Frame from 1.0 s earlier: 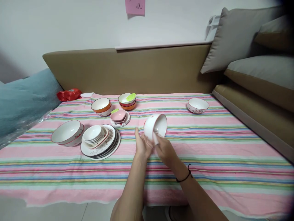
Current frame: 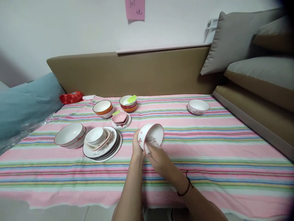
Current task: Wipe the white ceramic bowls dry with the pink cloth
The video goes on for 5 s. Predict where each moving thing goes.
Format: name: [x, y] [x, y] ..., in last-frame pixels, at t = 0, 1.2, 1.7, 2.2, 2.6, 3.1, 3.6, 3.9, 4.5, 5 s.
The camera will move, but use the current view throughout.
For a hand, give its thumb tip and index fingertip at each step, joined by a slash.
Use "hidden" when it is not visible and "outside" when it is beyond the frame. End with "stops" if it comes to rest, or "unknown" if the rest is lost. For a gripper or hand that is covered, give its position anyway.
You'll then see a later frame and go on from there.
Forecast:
white ceramic bowl with red rim: [151, 137] [182, 179] outside outside outside outside outside outside outside outside
pale pink cloth: [151, 145] [195, 184] outside outside outside outside outside outside outside outside
right hand: [145, 150]/[140, 140] [174, 186]/[169, 168] outside outside outside outside outside outside outside outside

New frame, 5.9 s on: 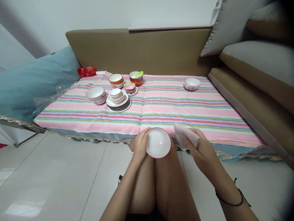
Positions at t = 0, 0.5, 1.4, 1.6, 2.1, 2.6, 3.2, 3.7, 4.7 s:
pale pink cloth: [185, 136] [159, 132] [158, 140] [157, 141] [156, 148] [185, 140] [168, 142] [181, 139] [187, 157]
left hand: [146, 133]/[150, 128] [145, 133]/[149, 128] [145, 133]/[150, 129] [145, 133]/[150, 130] [146, 134]/[150, 131] [149, 135]/[149, 128] [153, 159]/[159, 156] [154, 161]/[160, 159] [155, 162]/[159, 161]
right hand: [185, 138]/[178, 129] [158, 142]/[151, 130] [154, 145]/[147, 136] [151, 143]/[147, 137] [150, 151]/[149, 153] [187, 139]/[179, 131] [169, 151]/[159, 144] [182, 141]/[173, 133] [184, 147]/[177, 150]

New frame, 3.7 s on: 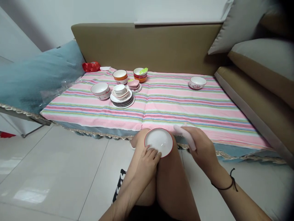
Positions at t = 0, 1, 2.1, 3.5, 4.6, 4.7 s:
pale pink cloth: [185, 136] [190, 153] [170, 139] [167, 141] [158, 144] [157, 145]
left hand: [156, 156]/[162, 155] [156, 158]/[161, 157] [153, 142]/[149, 128] [147, 139]/[150, 126] [147, 134]/[148, 126] [147, 134]/[148, 126]
right hand: [186, 138]/[177, 130] [186, 144]/[179, 147] [173, 146]/[165, 135] [165, 152]/[160, 153] [146, 147]/[146, 136] [147, 149]/[146, 137]

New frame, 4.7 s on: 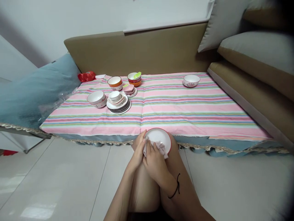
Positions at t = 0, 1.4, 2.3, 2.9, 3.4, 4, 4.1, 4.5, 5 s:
pale pink cloth: [156, 148] [189, 150] [167, 138] [158, 130] [169, 143] [163, 133] [164, 132] [164, 136] [165, 137]
left hand: [144, 138]/[146, 130] [147, 138]/[145, 128] [145, 142]/[148, 130] [150, 145]/[142, 131] [147, 147]/[148, 131] [150, 142]/[145, 128] [150, 144]/[144, 130] [144, 142]/[151, 129] [148, 148]/[149, 132]
right hand: [147, 153]/[145, 141] [191, 146]/[186, 136] [166, 141]/[160, 135] [160, 134]/[154, 134] [169, 139]/[164, 141] [165, 136]/[158, 130] [166, 137]/[159, 130] [165, 139]/[157, 139] [166, 140]/[159, 136]

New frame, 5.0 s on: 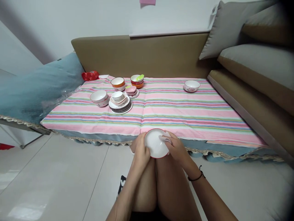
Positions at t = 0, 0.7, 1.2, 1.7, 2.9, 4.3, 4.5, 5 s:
pale pink cloth: [165, 138] [166, 139] [167, 137] [165, 137] [164, 136] [163, 137] [163, 136] [178, 130]
left hand: [148, 148]/[149, 133] [146, 145]/[151, 130] [146, 145]/[148, 130] [144, 141]/[155, 127] [144, 143]/[153, 129] [144, 139]/[158, 130] [145, 140]/[155, 128] [149, 135]/[153, 131]
right hand: [166, 141]/[159, 137] [167, 140]/[161, 141] [166, 138]/[162, 142] [165, 137]/[161, 142] [165, 138]/[159, 141] [164, 139]/[157, 140] [164, 140]/[157, 135] [181, 127]/[176, 126]

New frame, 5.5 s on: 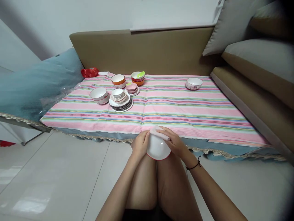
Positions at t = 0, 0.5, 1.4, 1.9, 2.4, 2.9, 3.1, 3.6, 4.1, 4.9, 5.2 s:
pale pink cloth: [160, 133] [163, 137] [161, 135] [160, 135] [168, 139] [156, 131] [163, 135] [165, 133] [162, 133] [158, 132] [164, 135]
left hand: [149, 133]/[153, 131] [149, 134]/[153, 132] [150, 134]/[154, 132] [150, 134]/[153, 133] [148, 136]/[152, 133] [147, 136]/[146, 137] [147, 135]/[146, 136] [147, 143]/[147, 142] [149, 133]/[146, 137] [148, 142]/[143, 143] [147, 136]/[148, 134]
right hand: [164, 138]/[156, 131] [168, 143]/[159, 135] [167, 141]/[158, 135] [166, 141]/[157, 136] [170, 146]/[163, 139] [162, 136]/[155, 137] [167, 141]/[160, 137] [168, 137]/[160, 133] [167, 139]/[159, 136] [163, 136]/[155, 134] [169, 143]/[161, 136]

